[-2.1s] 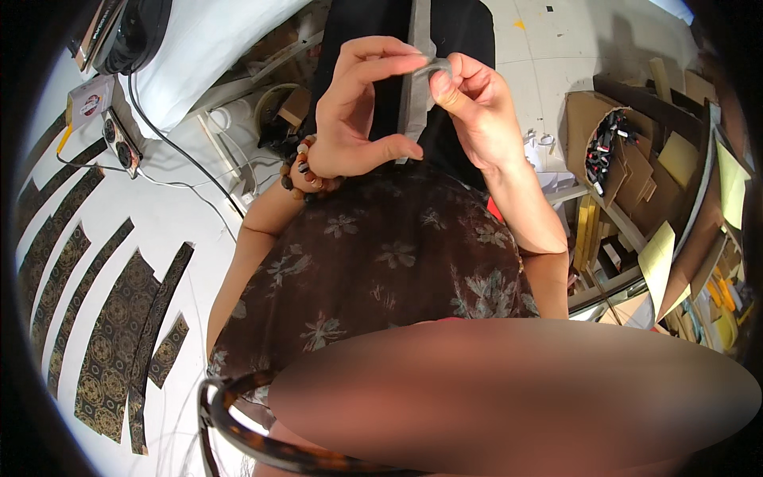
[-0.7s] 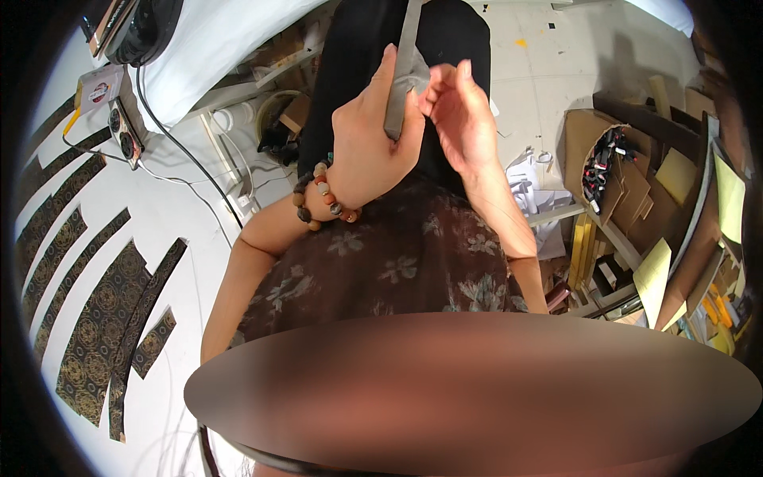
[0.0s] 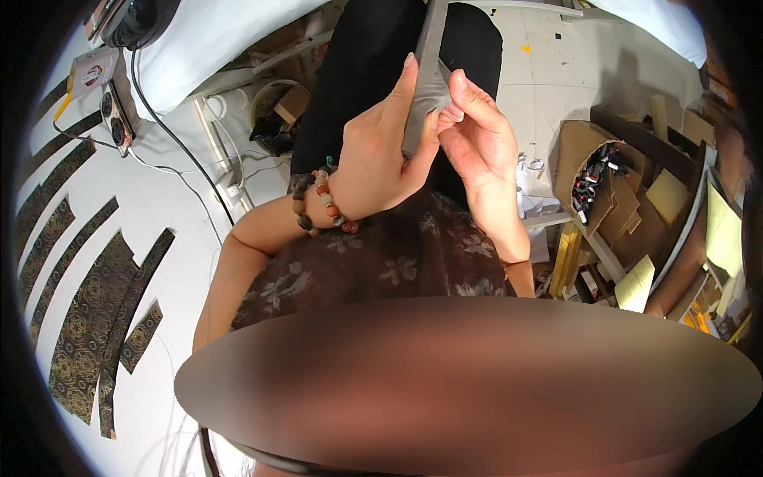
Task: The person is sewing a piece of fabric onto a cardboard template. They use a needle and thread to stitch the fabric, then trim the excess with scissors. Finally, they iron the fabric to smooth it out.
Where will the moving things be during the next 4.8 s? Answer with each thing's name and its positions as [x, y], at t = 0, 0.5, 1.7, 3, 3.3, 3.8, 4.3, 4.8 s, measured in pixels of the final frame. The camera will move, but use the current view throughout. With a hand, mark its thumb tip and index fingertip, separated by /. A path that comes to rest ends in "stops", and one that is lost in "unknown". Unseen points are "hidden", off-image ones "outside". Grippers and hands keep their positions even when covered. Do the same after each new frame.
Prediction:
left hand: [434, 120]/[411, 57] [439, 119]/[411, 51] [449, 138]/[411, 56] [454, 151]/[417, 56] [453, 148]/[417, 55] [451, 145]/[420, 55] [432, 121]/[419, 58] [428, 119]/[421, 56]
right hand: [467, 73]/[446, 84] [462, 77]/[436, 100] [461, 82]/[445, 100] [451, 102]/[444, 124] [451, 105]/[460, 135] [436, 104]/[441, 127] [436, 107]/[429, 129] [446, 87]/[432, 99]

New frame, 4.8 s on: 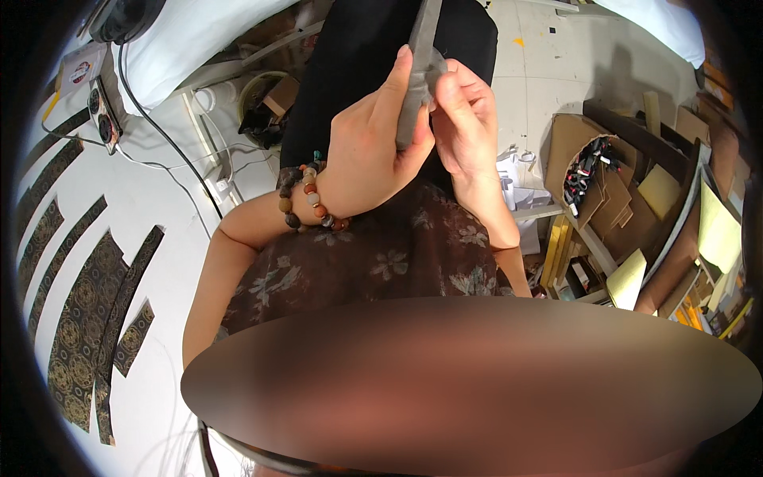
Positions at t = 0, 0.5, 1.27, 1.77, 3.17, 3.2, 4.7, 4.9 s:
cardboard panel with gray fabric edging: [420, 64] [423, 61] [419, 57] [419, 53] [423, 55] [424, 56] [418, 98] [442, 65]
left hand: [423, 110]/[418, 46] [440, 101]/[414, 48] [417, 101]/[407, 44] [422, 101]/[406, 45] [429, 101]/[413, 48] [429, 102]/[413, 49] [360, 75]/[369, 32] [320, 59]/[339, 6]
right hand: [443, 78]/[428, 90] [434, 74]/[430, 91] [446, 45]/[436, 63] [459, 46]/[427, 64] [452, 49]/[427, 76] [454, 50]/[427, 75] [491, 65]/[497, 65] [529, 67]/[544, 64]

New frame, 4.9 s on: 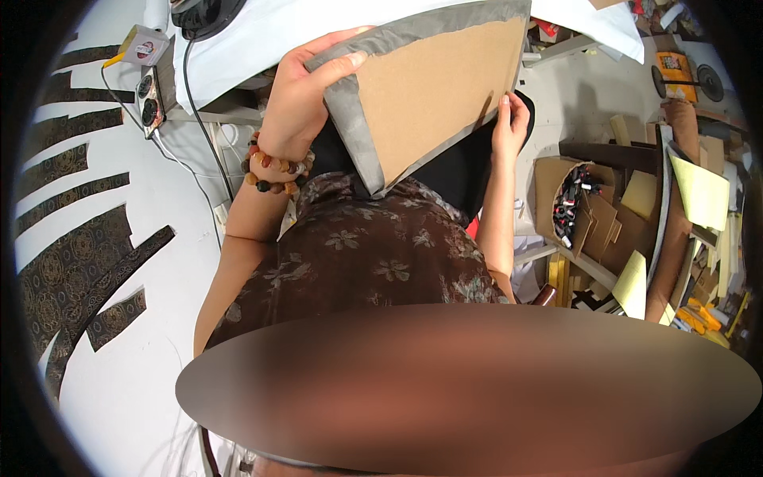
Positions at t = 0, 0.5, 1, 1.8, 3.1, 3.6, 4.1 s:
cardboard panel with gray fabric edging: [432, 91] [387, 59] [382, 64] [370, 71] [378, 59] [372, 60] [368, 61]
black-handled scissors: hidden outside outside outside [390, 95] [390, 101] [378, 101]
left hand: [357, 59]/[368, 32] [294, 36]/[303, 20] [299, 67]/[300, 49] [299, 73]/[308, 49] [315, 66]/[312, 58] [309, 76]/[293, 64] [300, 73]/[293, 65]
right hand: [500, 97]/[513, 95] outside outside outside [414, 123]/[407, 123] [412, 136]/[406, 127] [396, 134]/[397, 125]

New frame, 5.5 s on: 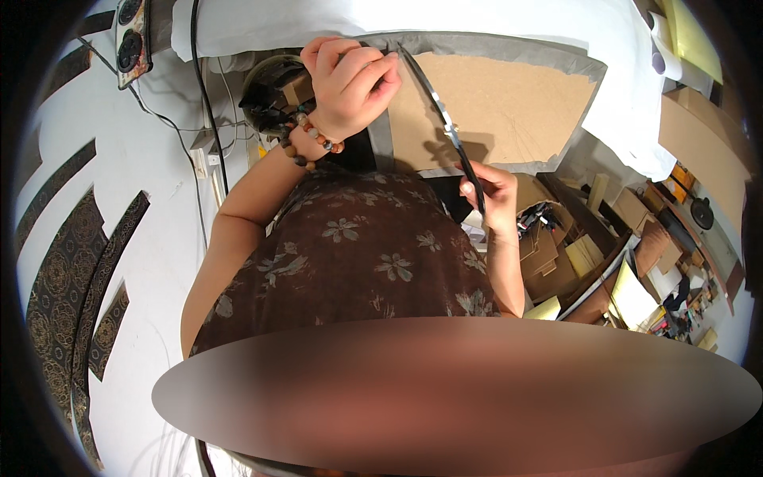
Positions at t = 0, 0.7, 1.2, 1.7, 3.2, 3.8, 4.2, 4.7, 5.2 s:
cardboard panel with gray fabric edging: [486, 105] [489, 110] [509, 114] [512, 112] [514, 112] [515, 117] [510, 135] [526, 151] [522, 163]
left hand: [388, 64]/[393, 60] [418, 63]/[423, 44] [419, 53]/[427, 45] [418, 61]/[430, 57] [403, 78]/[420, 70] [414, 78]/[427, 71] [419, 97]/[428, 89] [448, 87]/[471, 80] [448, 102]/[468, 100]
right hand: [461, 184]/[460, 162] [562, 8]/outside [432, 70]/[435, 43] [429, 46]/[430, 70] [434, 67]/[443, 87] [436, 71]/[446, 85] [467, 73]/[471, 89] [476, 88]/[472, 106] [475, 103]/[477, 121]

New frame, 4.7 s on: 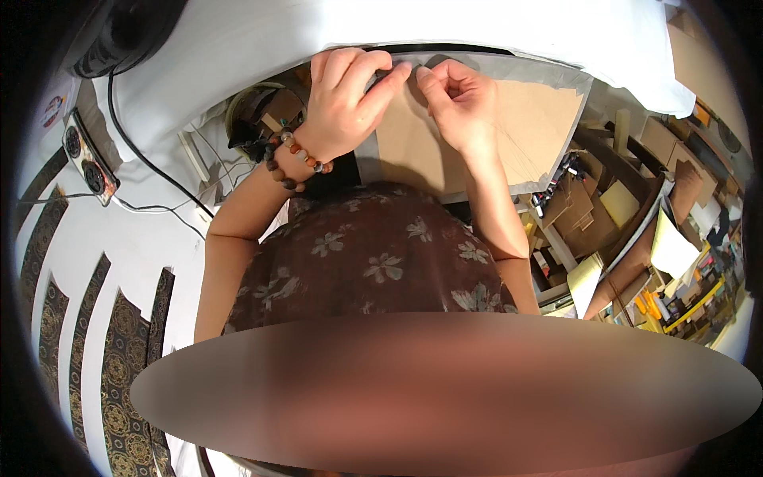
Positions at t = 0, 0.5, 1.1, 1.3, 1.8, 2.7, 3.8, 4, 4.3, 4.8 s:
cardboard panel with gray fabric edging: [498, 129] [504, 139] [491, 140] [488, 141] [487, 142] [482, 132] [478, 135] stops
left hand: [385, 83]/[404, 69] [394, 98]/[414, 90] [403, 117]/[402, 113] [409, 115]/[405, 114] [410, 116]/[407, 115] [381, 95]/[388, 84] [378, 111]/[396, 74] [376, 110]/[401, 69] [388, 101]/[414, 69] [383, 128]/[409, 79]
right hand: [419, 71]/[423, 93] [425, 87]/[436, 106] [443, 99]/[448, 109] [447, 100]/[449, 77] [431, 101]/[433, 67] [419, 96]/[411, 80] [425, 115]/[417, 92] [425, 116]/[417, 94] [421, 108]/[413, 93] [423, 113]/[418, 96]

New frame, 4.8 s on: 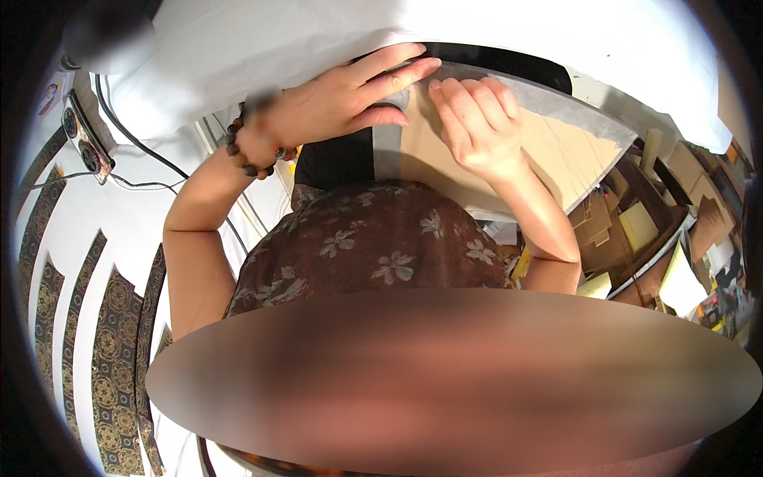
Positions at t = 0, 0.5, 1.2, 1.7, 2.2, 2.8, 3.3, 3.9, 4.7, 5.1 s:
cardboard panel with gray fabric edging: [498, 145] [501, 146] [498, 132] [587, 73] outside outside outside outside [553, 14] [548, 5]
left hand: [397, 122]/[432, 72] [404, 134]/[436, 74] [373, 47]/[382, 52] outside unknown
right hand: [443, 111]/[440, 93] [445, 131]/[444, 101] [587, 142]/[591, 143] [701, 119]/[692, 112] unknown

